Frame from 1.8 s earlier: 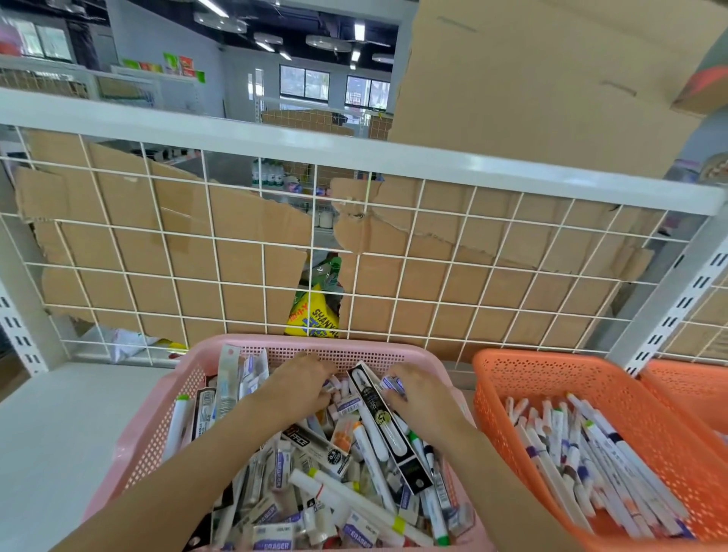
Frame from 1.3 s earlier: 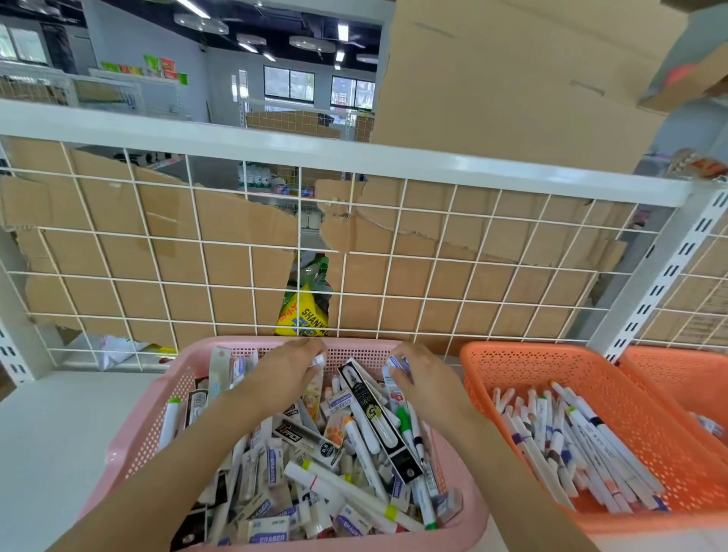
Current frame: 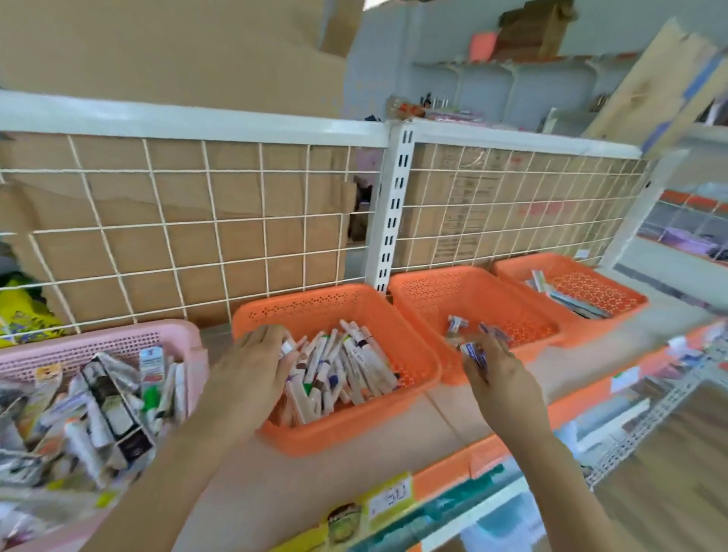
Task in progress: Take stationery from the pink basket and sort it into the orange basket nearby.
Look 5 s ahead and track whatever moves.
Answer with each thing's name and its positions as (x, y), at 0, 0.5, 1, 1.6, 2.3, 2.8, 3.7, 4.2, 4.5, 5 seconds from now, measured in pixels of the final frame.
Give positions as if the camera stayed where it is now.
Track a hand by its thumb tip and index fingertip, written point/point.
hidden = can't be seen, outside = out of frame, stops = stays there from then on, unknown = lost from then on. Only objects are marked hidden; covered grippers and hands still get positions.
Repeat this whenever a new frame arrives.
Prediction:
bunch of small erasers: (288, 346) (449, 319) (475, 338) hidden hidden hidden hidden hidden hidden hidden
bunch of small erasers: (475, 354) (503, 322) (498, 334) stops
black pen refill packs: (115, 410) (115, 410) (115, 410) (115, 410) (115, 410) (115, 410) (87, 353) (25, 424) (69, 407) (145, 341)
left hand: (290, 346)/(289, 339) (451, 318)/(444, 311) (472, 315)/(470, 296) (337, 371)/(317, 344) outside outside outside (5, 417)/outside outside outside
right hand: (466, 355)/(470, 341) (513, 317)/(514, 318) (531, 323)/(512, 303) (488, 331)/(485, 315) (257, 360)/(251, 342) (107, 389)/(112, 380) (95, 362)/(93, 362) (1, 468)/(39, 446) (90, 415)/(77, 397) (168, 366)/(148, 371)

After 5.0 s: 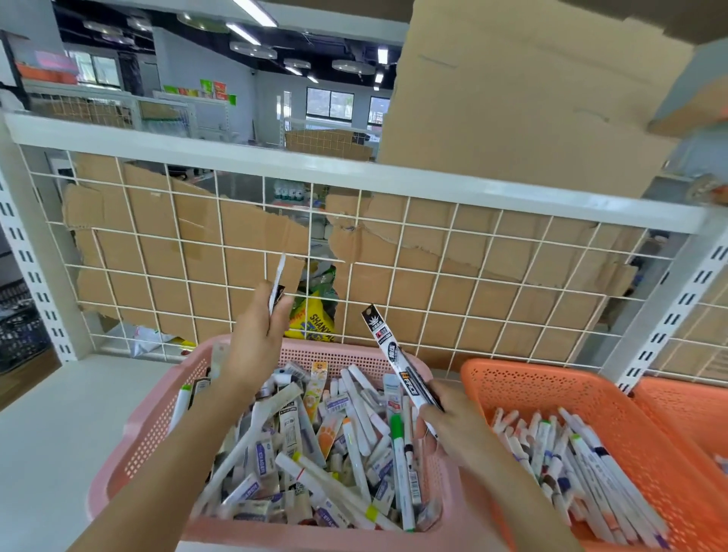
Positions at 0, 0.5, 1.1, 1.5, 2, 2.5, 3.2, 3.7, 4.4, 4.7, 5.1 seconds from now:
black and white pen refill packs: (275, 295) (364, 343) (494, 405) (654, 498) outside outside outside outside outside stops
black pen refill packs: (406, 373) (540, 373) outside outside outside outside outside outside outside outside outside
left hand: (293, 293)/(291, 307) (375, 349)/(363, 360) (503, 409)/(487, 410) (653, 502)/(644, 509) outside outside outside outside outside outside outside
right hand: (421, 404)/(408, 403) (546, 414)/(547, 416) outside outside outside outside outside outside outside outside outside

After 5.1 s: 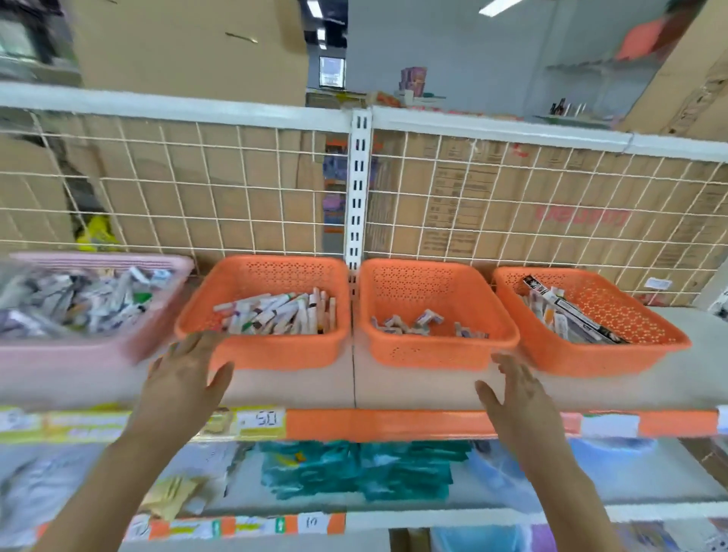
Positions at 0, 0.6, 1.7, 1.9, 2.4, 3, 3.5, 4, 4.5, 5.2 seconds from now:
white marker: hidden hidden hidden hidden (10, 302) outside (20, 242) (164, 273) (236, 319) hidden
bunch of white markers: hidden hidden (111, 277) (111, 277) (109, 277) (125, 249) (212, 240) (300, 272) (303, 297) hidden
left hand: (225, 373)/(225, 343) outside (23, 296)/(18, 295) (35, 288)/(27, 293) (19, 272)/(13, 286) (19, 268)/(24, 272) (42, 240)/(41, 246) (194, 236)/(184, 250) (242, 278)/(254, 253) (40, 309)/(43, 284)
right hand: (479, 382)/(493, 356) (308, 305)/(315, 283) (110, 288)/(122, 276) (102, 294)/(117, 296) (109, 294)/(110, 292) (120, 261)/(137, 266) (207, 257)/(215, 258) (294, 285)/(309, 277) (302, 299)/(311, 270) (222, 269)/(230, 249)

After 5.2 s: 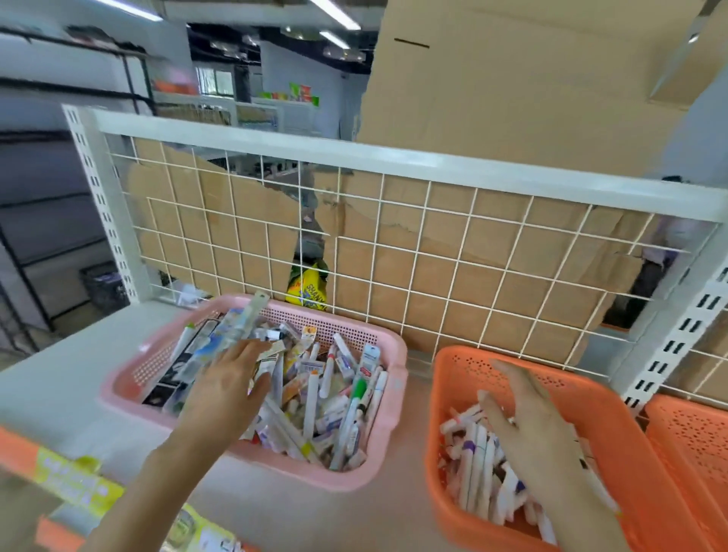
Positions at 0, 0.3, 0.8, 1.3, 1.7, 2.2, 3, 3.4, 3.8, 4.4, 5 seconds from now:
bunch of small erasers: hidden hidden hidden (228, 396) (227, 394) (224, 372) (212, 328) (263, 329) (358, 358) (631, 434) outside
bunch of small erasers: hidden hidden hidden hidden (265, 415) (314, 356) (378, 361) (541, 488) outside outside outside
left hand: (263, 385)/(270, 355) (214, 369)/(217, 346) (192, 398)/(246, 363) (228, 410)/(260, 361) (231, 412)/(240, 381) (237, 384)/(226, 376) (231, 327)/(221, 328) (284, 333)/(275, 332) (389, 371)/(376, 366) (657, 431)/(659, 435) outside
right hand: (480, 391)/(486, 359) (382, 386)/(388, 351) (262, 410)/(266, 409) (255, 429)/(262, 427) (259, 410)/(262, 412) (309, 354)/(316, 343) (369, 353)/(376, 348) (519, 471)/(536, 469) outside outside outside

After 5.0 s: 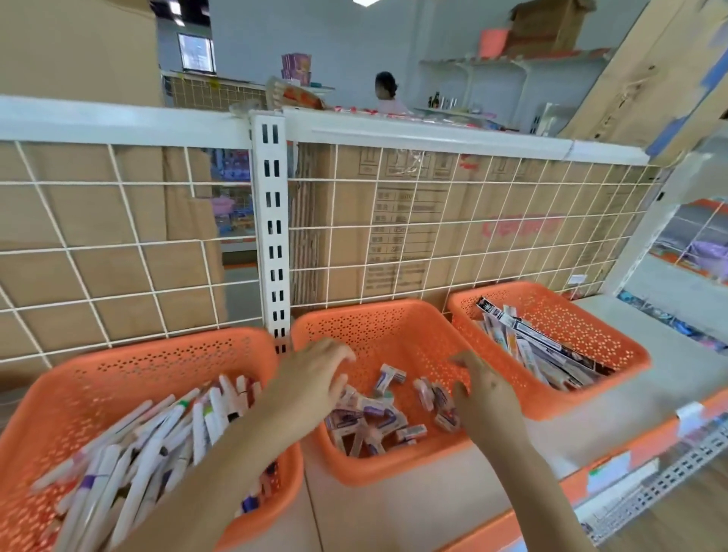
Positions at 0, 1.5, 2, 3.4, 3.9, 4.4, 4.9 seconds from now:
blue and black pen refill packs: outside outside outside outside outside outside (46, 367)
white and orange pen refill packs: hidden outside outside outside outside (210, 460) (460, 448)
left hand: (353, 363)/(363, 344) outside outside outside outside outside (56, 393)/(38, 397)
right hand: (462, 386)/(449, 357) outside outside outside outside (174, 455)/(175, 466) (441, 444)/(440, 463)

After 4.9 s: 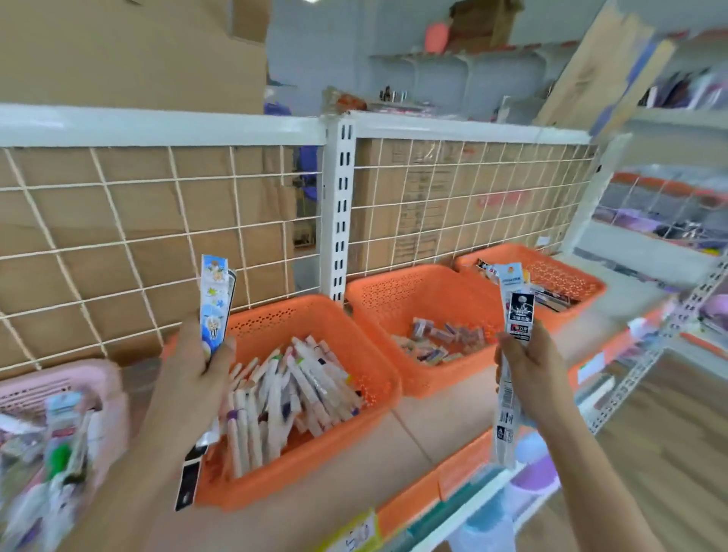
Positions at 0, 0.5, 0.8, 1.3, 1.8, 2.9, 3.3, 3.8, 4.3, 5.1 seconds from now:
blue and black pen refill packs: (214, 319) (352, 291) (408, 278) (473, 264) (508, 238) (525, 285) (525, 285) hidden hidden hidden
white and orange pen refill packs: (515, 335) (576, 321) (614, 329) (610, 301) (546, 251) (550, 278) (550, 278) hidden hidden hidden
left hand: (230, 334)/(221, 337) (364, 307)/(358, 296) (419, 293)/(414, 285) (486, 276)/(478, 265) (513, 241)/(516, 237) (450, 343)/(439, 312) (337, 482)/(319, 437) outside outside outside
right hand: (502, 335)/(507, 343) (567, 320)/(571, 322) (600, 328)/(606, 332) (598, 299)/(603, 281) (549, 246)/(542, 239) (596, 334)/(596, 310) (570, 401)/(564, 368) (391, 414)/(377, 372) (155, 415)/(139, 372) (30, 456)/(36, 409)

